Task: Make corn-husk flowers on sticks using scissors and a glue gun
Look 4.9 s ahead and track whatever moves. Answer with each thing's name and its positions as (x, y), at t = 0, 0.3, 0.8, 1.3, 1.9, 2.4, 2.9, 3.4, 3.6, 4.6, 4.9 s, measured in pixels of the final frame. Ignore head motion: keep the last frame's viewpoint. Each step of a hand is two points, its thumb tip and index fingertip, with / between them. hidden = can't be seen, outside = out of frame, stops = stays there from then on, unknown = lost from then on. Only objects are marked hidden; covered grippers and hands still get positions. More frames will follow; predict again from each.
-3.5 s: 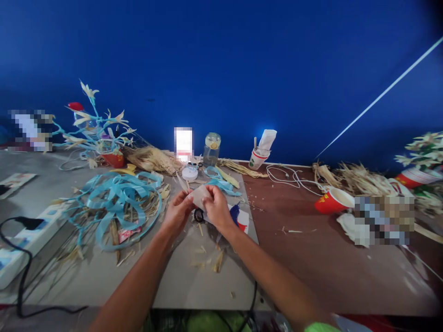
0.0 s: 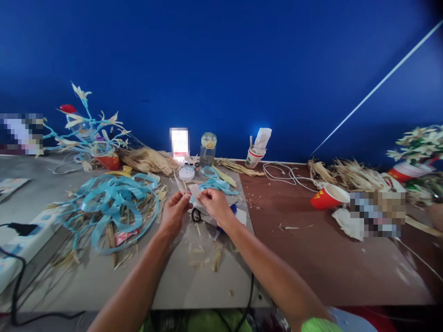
black-handled scissors: (197, 215) (197, 215) (195, 215) (198, 206) (197, 213) (197, 213) (205, 199) (209, 195) (204, 207) (199, 209) (199, 208)
corn-husk flower on a stick: (182, 187) (177, 188) (173, 186) (174, 186) (178, 185) stops
pale corn-husk petal piece: (195, 192) (188, 197) (182, 194) (182, 194) (185, 191) stops
right hand: (198, 195)/(199, 200) (195, 197)/(193, 197) (197, 207)/(199, 208) (189, 184)/(188, 193) (198, 199)/(201, 201) (201, 213)/(203, 206) (203, 196)/(204, 195) (202, 200)/(202, 190) (193, 211)/(194, 202) (193, 214)/(192, 208) (193, 212)/(192, 210)

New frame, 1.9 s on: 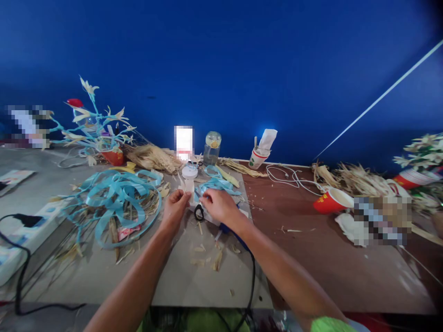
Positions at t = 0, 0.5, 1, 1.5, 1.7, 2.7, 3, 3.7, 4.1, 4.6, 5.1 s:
black-handled scissors: (199, 212) (199, 212) (208, 198) (212, 194) (207, 207) (202, 208) (202, 207) (204, 209) (199, 210) stops
right hand: (201, 198)/(203, 200) (203, 212)/(205, 205) (206, 195)/(206, 194) (205, 199)/(205, 189) (196, 210)/(197, 201) (196, 213)/(195, 207) (195, 211)/(194, 209) (195, 211)/(196, 205) (194, 216)/(193, 209) stops

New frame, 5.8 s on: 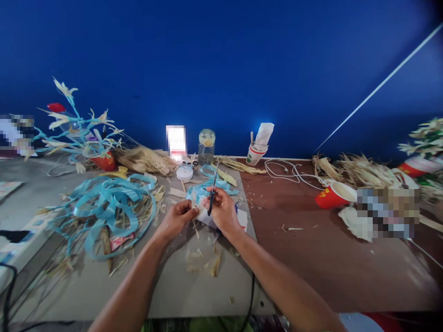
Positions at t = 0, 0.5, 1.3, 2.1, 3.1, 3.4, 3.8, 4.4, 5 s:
black-handled scissors: (205, 203) (213, 196) (203, 206) (193, 217) (191, 218) stops
corn-husk flower on a stick: (183, 192) (183, 190) (173, 189) (167, 185) (169, 185) (168, 185) (165, 185) stops
pale corn-husk petal piece: (193, 202) (182, 197) (182, 195) (176, 194) (177, 196) (176, 195) (173, 191) stops
left hand: (201, 210)/(194, 215) (187, 197)/(185, 201) (187, 197)/(185, 202) (177, 193)/(173, 203) (179, 193)/(175, 204) (178, 194)/(175, 202) (177, 194)/(179, 186) (176, 193)/(174, 198) (177, 193)/(174, 199)

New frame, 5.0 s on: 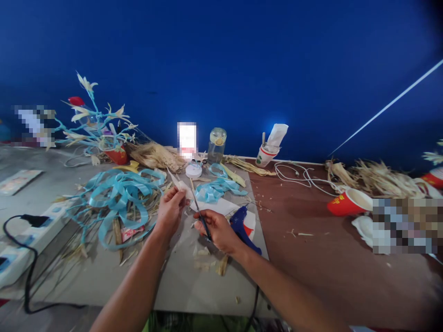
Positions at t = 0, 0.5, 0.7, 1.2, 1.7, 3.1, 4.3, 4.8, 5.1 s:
black-handled scissors: (200, 215) (200, 215) (200, 215) (200, 216) (207, 209) (218, 218) stops
corn-husk flower on a stick: (174, 181) (174, 181) (173, 181) (174, 181) (176, 182) (190, 186) (194, 188) (193, 189) (189, 188)
pale corn-husk petal piece: (183, 188) (183, 188) (183, 188) (183, 188) (186, 188) (199, 191) (202, 189) (201, 195) (195, 190)
left hand: (188, 189)/(184, 195) (188, 189)/(184, 195) (188, 190)/(184, 195) (187, 190)/(182, 197) (189, 190)/(185, 195) (199, 197)/(197, 199) (205, 200)/(202, 202) (201, 202)/(199, 208) (199, 201)/(196, 204)
right hand: (192, 224)/(195, 219) (192, 224)/(195, 220) (192, 225)/(195, 220) (191, 225)/(195, 220) (198, 215)/(205, 204) (207, 189)/(207, 192) (206, 199)/(207, 203) (206, 204)/(210, 209) (219, 192)/(220, 197)

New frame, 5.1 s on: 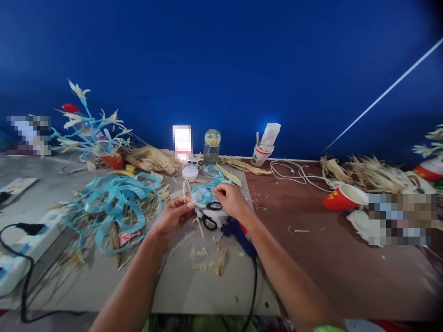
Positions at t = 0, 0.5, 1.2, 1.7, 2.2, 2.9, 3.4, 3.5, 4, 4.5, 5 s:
pale corn-husk petal piece: (190, 192) (188, 191) (200, 194) (211, 185) (208, 188) (204, 190) (203, 191) (202, 191) (200, 193) (200, 192) (194, 189)
left hand: (194, 203)/(192, 206) (192, 201)/(189, 202) (203, 204)/(200, 207) (191, 195)/(198, 198) (198, 199)/(196, 201) (201, 200)/(197, 202) (199, 198)/(195, 201) (198, 199)/(195, 201) (198, 199)/(195, 202) (194, 198)/(192, 204) (188, 195)/(187, 202)
right hand: (215, 193)/(215, 197) (220, 189)/(218, 194) (202, 196)/(201, 200) (210, 186)/(210, 193) (207, 189)/(206, 195) (203, 191)/(205, 196) (202, 192)/(204, 198) (202, 192)/(204, 199) (202, 192)/(204, 200) (223, 177)/(221, 182) (236, 240)/(241, 226)

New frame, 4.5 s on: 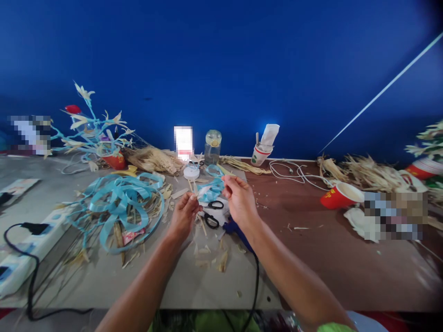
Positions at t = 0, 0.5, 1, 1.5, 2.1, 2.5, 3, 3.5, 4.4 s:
blue hot glue gun: (233, 229) (235, 224) (246, 216) (217, 210) (212, 210) (210, 211) (209, 213) (209, 213) (225, 211)
pale corn-husk petal piece: (203, 191) (197, 188) (194, 186) stops
left hand: (198, 196)/(196, 202) (191, 193)/(190, 201) (188, 192)/(188, 200) (186, 191)/(186, 200) (186, 191)/(186, 200) (187, 190)/(185, 200) (188, 192)/(186, 202) (188, 191)/(185, 201) (188, 190)/(186, 198)
right hand: (225, 176)/(223, 181) (238, 238)/(242, 225) (247, 226)/(244, 221) (211, 222)/(207, 214) (208, 223)/(209, 219) (207, 225)/(213, 223) (206, 225)/(213, 223) (207, 226)/(214, 224) (227, 222)/(227, 213)

